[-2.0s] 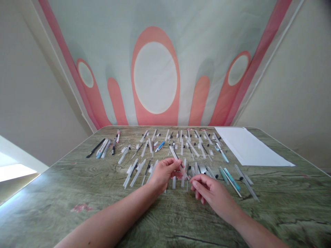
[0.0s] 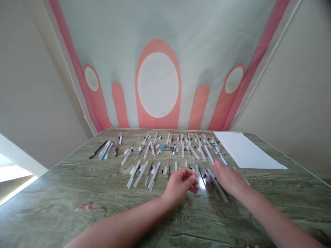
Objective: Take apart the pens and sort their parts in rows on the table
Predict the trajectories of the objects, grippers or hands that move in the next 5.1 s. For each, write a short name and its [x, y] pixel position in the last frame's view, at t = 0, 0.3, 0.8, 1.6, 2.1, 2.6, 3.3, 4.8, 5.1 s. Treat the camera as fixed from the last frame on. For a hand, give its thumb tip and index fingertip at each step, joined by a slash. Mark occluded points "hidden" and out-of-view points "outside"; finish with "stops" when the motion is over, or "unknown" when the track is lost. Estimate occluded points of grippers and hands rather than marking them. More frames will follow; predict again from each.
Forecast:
clear plastic pen: [109, 150] [109, 150] [109, 150] [109, 150] [109, 150] [109, 150] [109, 150] [109, 143] [153, 151]
left hand: [198, 177]/[196, 178] [204, 196]/[207, 197] [204, 201]/[209, 202] [204, 201]/[208, 202] [203, 201]/[207, 201] [203, 200]/[207, 201] [203, 202]/[208, 202] [113, 146]/[112, 146] [153, 150]/[155, 153]
right hand: [212, 166]/[215, 171] [219, 162]/[221, 160] [215, 162]/[216, 159] [218, 157]/[219, 155] [220, 154]/[217, 155] [215, 156]/[216, 155] [222, 154]/[221, 154] [223, 161]/[230, 169] [214, 161]/[214, 168]

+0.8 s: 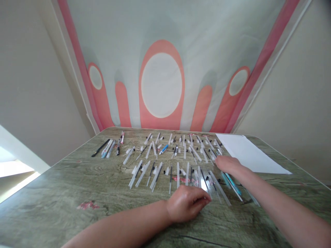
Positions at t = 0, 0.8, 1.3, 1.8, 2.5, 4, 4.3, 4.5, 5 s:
clear plastic pen: [111, 149] [111, 149] [111, 149] [111, 149] [111, 149] [112, 141] [156, 151] [208, 173] [215, 169]
left hand: [208, 203]/[212, 204] [207, 203]/[212, 204] [207, 202]/[210, 203] [206, 202]/[211, 204] [207, 204]/[211, 204] [116, 144]/[115, 144] [156, 150]/[158, 152] [211, 174]/[210, 182] unknown
right hand: [217, 164]/[218, 161] [221, 158]/[222, 157] [223, 156]/[219, 157] [218, 158]/[218, 157] [225, 156]/[224, 156] [227, 163]/[233, 171] [218, 163]/[217, 169] [208, 167]/[196, 170] [214, 168]/[210, 179]

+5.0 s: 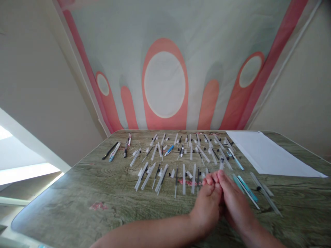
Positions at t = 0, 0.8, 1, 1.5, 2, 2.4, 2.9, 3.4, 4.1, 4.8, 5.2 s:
clear plastic pen: [221, 174] [223, 175] [223, 175] [221, 175] [223, 175] [224, 175] [221, 173] [233, 171] [221, 174] [215, 174] [201, 169]
right hand: [221, 173]/[216, 185] [223, 174]/[217, 186] [223, 175]/[217, 187] [221, 174]/[216, 185] [224, 173]/[220, 185] [224, 174]/[220, 186] [218, 172]/[209, 175] [232, 166]/[226, 168] [220, 171]/[214, 176] [214, 174]/[209, 169] [212, 176]/[204, 169]

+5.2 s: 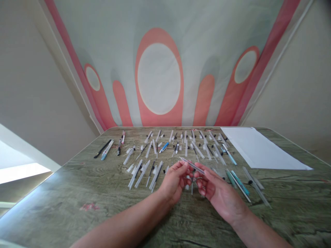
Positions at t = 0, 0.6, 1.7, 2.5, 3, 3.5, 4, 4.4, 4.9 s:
clear plastic pen: [194, 167] [189, 172] [186, 172] [187, 174] [187, 174] [188, 172] [191, 168] [182, 167] [185, 167]
left hand: [187, 164]/[190, 167] [179, 159]/[182, 160] [176, 160]/[177, 163] [130, 164]/[130, 165] [130, 169]/[129, 171] [145, 167]/[148, 165] [193, 170]/[193, 172] [180, 164]/[181, 164] [184, 170]/[189, 166]
right hand: [205, 173]/[198, 166] [195, 183]/[189, 184] [194, 184]/[188, 185] [194, 184]/[187, 185] [193, 184]/[188, 185] [194, 183]/[189, 185] [199, 178]/[194, 185] [195, 183]/[192, 195] [195, 190]/[190, 199]

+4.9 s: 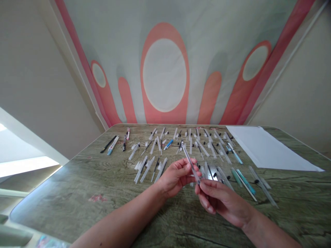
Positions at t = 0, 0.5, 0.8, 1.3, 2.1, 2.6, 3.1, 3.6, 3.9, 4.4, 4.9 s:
clear plastic pen: [191, 163] [190, 163] [190, 163] [190, 165] [194, 170] [193, 168] [193, 167] [190, 163] stops
left hand: [191, 165]/[195, 163] [191, 166]/[192, 164] [192, 166]/[192, 165] [191, 166]/[192, 165] [194, 172]/[196, 171] [194, 170]/[196, 170] [195, 170]/[197, 171] [190, 165]/[192, 164] [191, 164]/[191, 163] [192, 166]/[191, 165] [190, 164]/[190, 165]
right hand: [201, 186]/[196, 194] [201, 183]/[199, 194] [201, 183]/[198, 196] [200, 184]/[198, 196] [199, 195]/[198, 209] [198, 192]/[197, 206] [198, 191]/[200, 206] [202, 182]/[198, 194] [206, 175]/[206, 187] [205, 180]/[209, 193] [204, 178]/[200, 188]

